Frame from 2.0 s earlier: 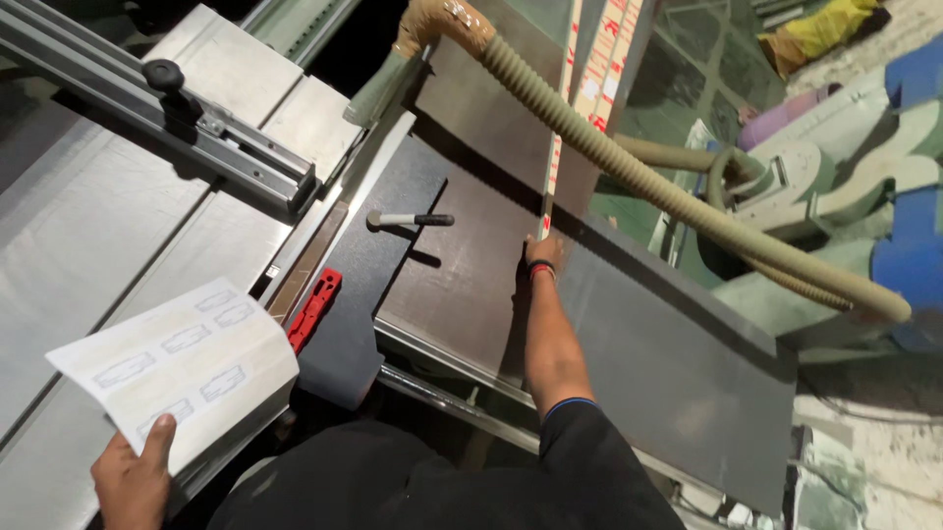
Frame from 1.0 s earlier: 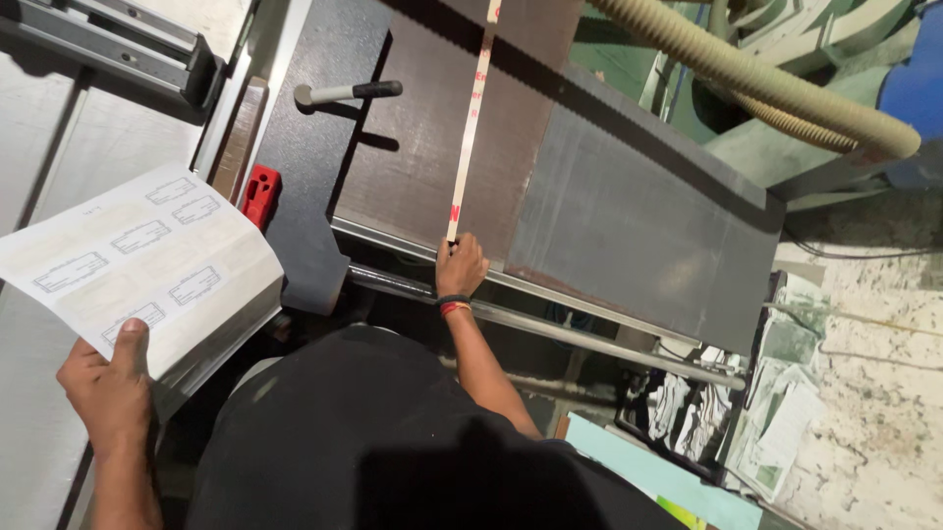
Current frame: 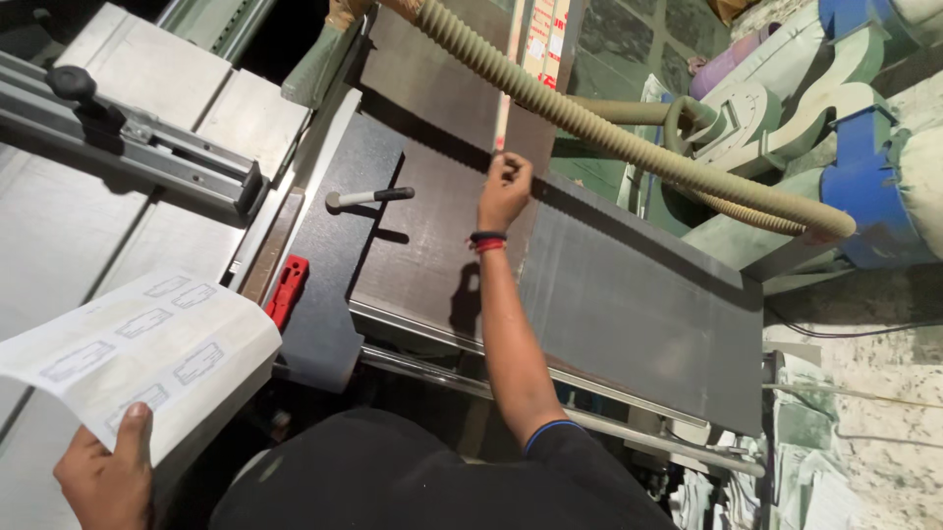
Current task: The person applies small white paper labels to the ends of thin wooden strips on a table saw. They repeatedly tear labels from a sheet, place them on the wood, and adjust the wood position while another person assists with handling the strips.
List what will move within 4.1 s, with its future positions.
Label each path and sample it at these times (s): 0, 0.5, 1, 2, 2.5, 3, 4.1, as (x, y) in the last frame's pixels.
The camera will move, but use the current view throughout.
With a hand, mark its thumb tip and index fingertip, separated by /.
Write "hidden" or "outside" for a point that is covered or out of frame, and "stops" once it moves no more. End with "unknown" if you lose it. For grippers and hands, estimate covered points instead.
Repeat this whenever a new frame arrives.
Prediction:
white label sheet: (155, 353) (137, 360) (270, 311) (244, 347) (265, 342) (265, 340) (275, 334)
left hand: (138, 411)/(135, 405) (127, 415)/(124, 411) (215, 369)/(227, 361) (157, 382)/(184, 369) (148, 384)/(202, 362) (144, 377)/(206, 358) (169, 374)/(220, 355)
right hand: (497, 169)/(502, 172) (457, 282)/(452, 284) (403, 287)/(380, 280) (341, 330)/(339, 294) (356, 329)/(355, 297) (351, 324)/(353, 291) (355, 315)/(359, 287)

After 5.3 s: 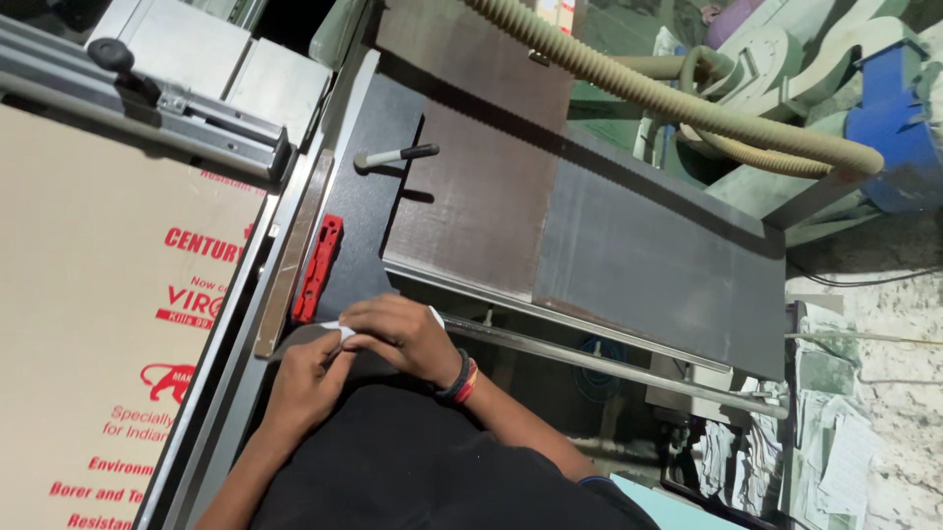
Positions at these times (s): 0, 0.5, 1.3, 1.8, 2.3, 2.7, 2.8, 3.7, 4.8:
white label sheet: (345, 333) (330, 335) (364, 345) (363, 346) (366, 344) (371, 334) (368, 336) (302, 359) outside
small white paper label: hidden hidden (431, 263) (457, 257) (447, 256) (422, 265) (421, 265) (362, 279) (121, 386)
left hand: (349, 350)/(349, 347) (345, 354)/(347, 348) (344, 355)/(342, 326) (347, 359)/(342, 330) (349, 357)/(343, 328) (357, 347)/(354, 318) (356, 347)/(353, 319) (308, 369)/(305, 339) outside
right hand: (347, 346)/(345, 325) (351, 348)/(343, 329) (449, 254)/(434, 253) (485, 249)/(469, 248) (473, 244)/(456, 246) (448, 251)/(433, 256) (446, 253)/(431, 256) (380, 257)/(367, 261) (125, 348)/(85, 363)

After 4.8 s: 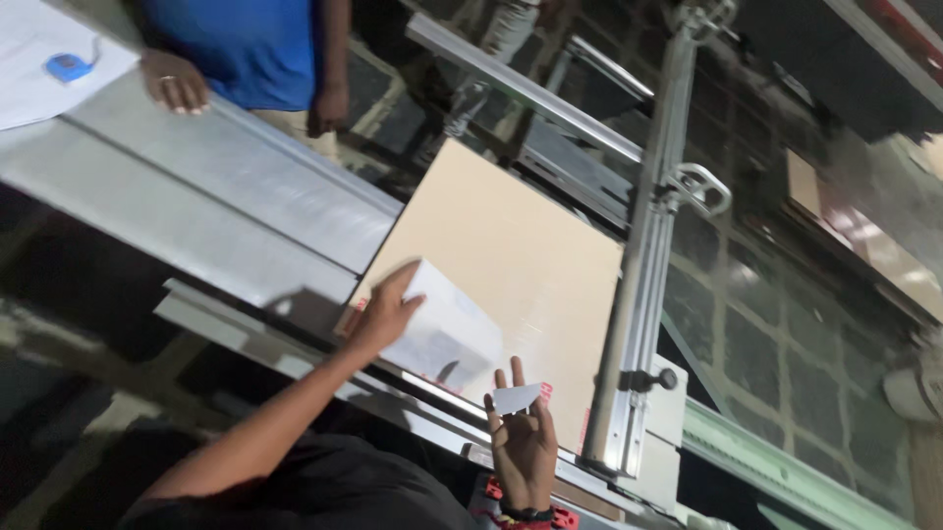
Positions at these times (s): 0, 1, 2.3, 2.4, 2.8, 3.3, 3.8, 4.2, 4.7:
white label sheet: (442, 327) (400, 308) (379, 281) (380, 280) (373, 282) (362, 277) (381, 220) (407, 310) (417, 290)
small white paper label: (516, 397) (502, 357) (519, 323) (515, 327) (528, 340) (510, 343) (505, 339) (514, 348) (515, 338)
left hand: (423, 298)/(420, 265) (371, 294)/(376, 254) (362, 303)/(337, 264) (362, 303)/(338, 263) (358, 293)/(336, 256) (361, 289)/(337, 248) (393, 295)/(410, 269) (416, 340)/(453, 320) (384, 299)/(371, 245)
right hand: (543, 396)/(528, 376) (520, 362)/(508, 347) (535, 327)/(527, 325) (534, 330)/(526, 329) (544, 346)/(532, 337) (527, 346)/(514, 338) (520, 342)/(507, 331) (529, 349)/(513, 337) (535, 344)/(516, 324)

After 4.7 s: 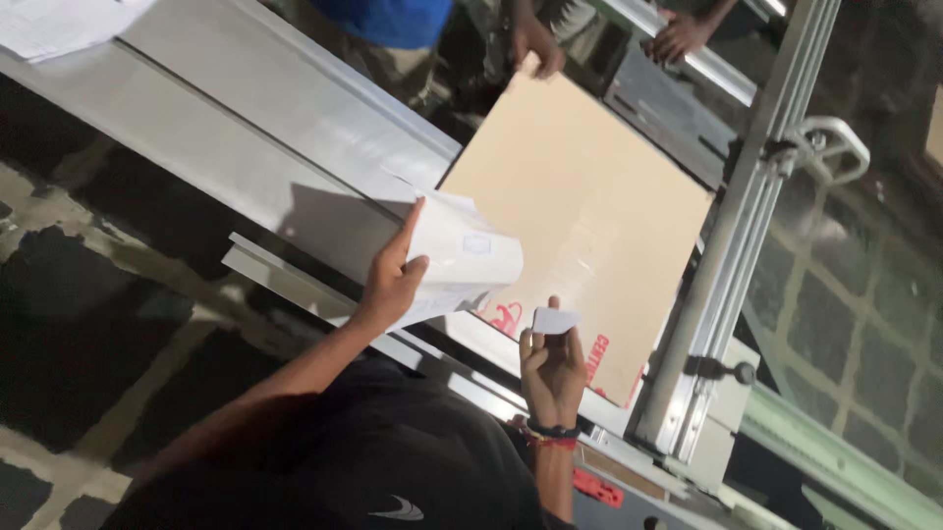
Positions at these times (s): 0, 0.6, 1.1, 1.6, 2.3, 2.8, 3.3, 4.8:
white label sheet: (460, 258) (559, 366) (545, 415) (511, 455) (484, 445) (464, 472) (467, 486) (447, 420)
small white paper label: (554, 321) hidden hidden outside (575, 508) (565, 513) (560, 522) (597, 434)
left hand: (424, 262)/(418, 203) (486, 370)/(498, 338) (502, 433)/(524, 406) (485, 402)/(497, 391) (452, 434)/(478, 419) (454, 447)/(466, 439) (461, 458)/(470, 450) (449, 376)/(444, 374)
right hand: (574, 330)/(558, 307) (527, 313)/(506, 318) (663, 480)/(645, 454) outside (608, 526)/(586, 491) outside/(574, 500) outside/(570, 524) (598, 447)/(590, 432)

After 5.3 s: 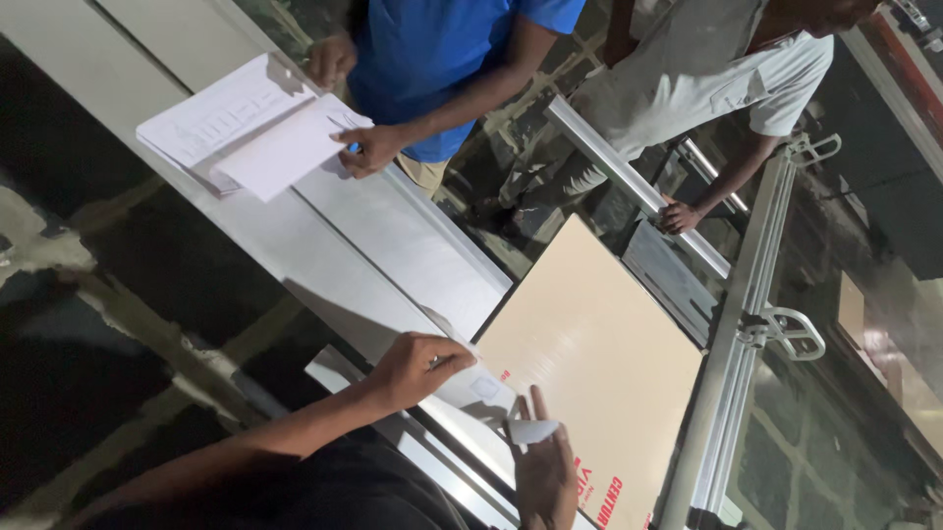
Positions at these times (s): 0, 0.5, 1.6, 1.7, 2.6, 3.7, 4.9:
white label sheet: (474, 386) (482, 412) (488, 397) (488, 395) (476, 379) (458, 353) (510, 380)
small white paper label: (532, 430) (513, 463) (530, 441) (528, 441) (516, 436) (475, 395) (453, 346)
left hand: (470, 362)/(469, 358) (483, 390)/(483, 385) (461, 365)/(483, 346) (456, 367)/(481, 345) (454, 340)/(442, 361) (442, 325)/(432, 341) (454, 374)/(462, 370)
right hand: (567, 437)/(544, 408) (539, 458)/(518, 442) (552, 429)/(532, 418) (552, 430)/(533, 419) (539, 423)/(520, 414) (500, 390)/(478, 389) (481, 341)/(462, 339)

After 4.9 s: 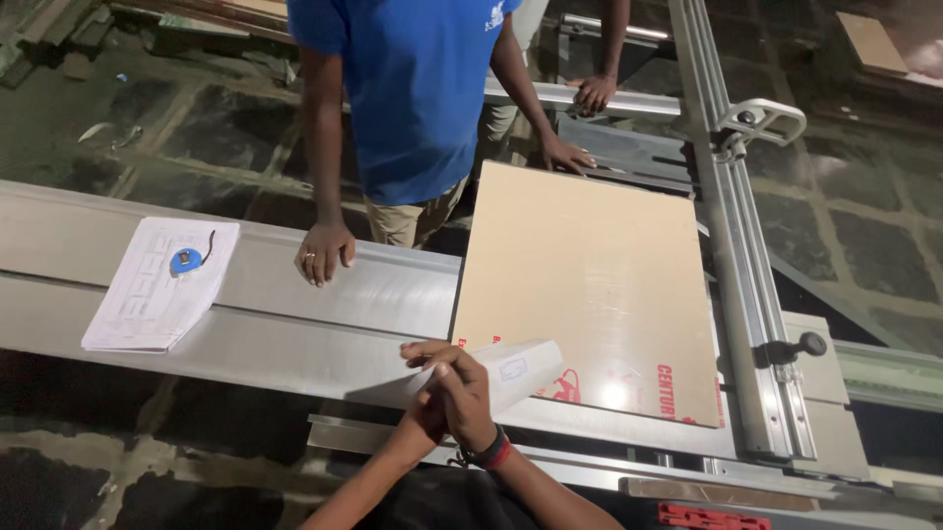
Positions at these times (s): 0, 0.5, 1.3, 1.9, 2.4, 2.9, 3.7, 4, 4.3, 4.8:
white label sheet: (508, 371) (522, 369) (444, 414) (477, 427) (438, 421) (439, 394) (440, 376) (452, 378) (447, 382) (447, 386)
small white paper label: (420, 381) (373, 432) (493, 364) (394, 436) (543, 354) (487, 387) (445, 385) (435, 390) stops
left hand: (455, 395)/(462, 386) (468, 408)/(475, 399) (407, 413)/(413, 433) (426, 506)/(433, 476) (408, 407)/(407, 424) (405, 370)/(410, 372) (410, 379)/(415, 402) (414, 377)/(420, 404) stops
right hand: (442, 363)/(426, 370) (392, 400)/(380, 417) (516, 360)/(500, 350) (398, 416)/(385, 419) (558, 355)/(544, 341) (512, 381)/(497, 382) (448, 388)/(447, 385) (437, 396)/(435, 392) (432, 400)/(432, 396) (431, 400)/(429, 395)

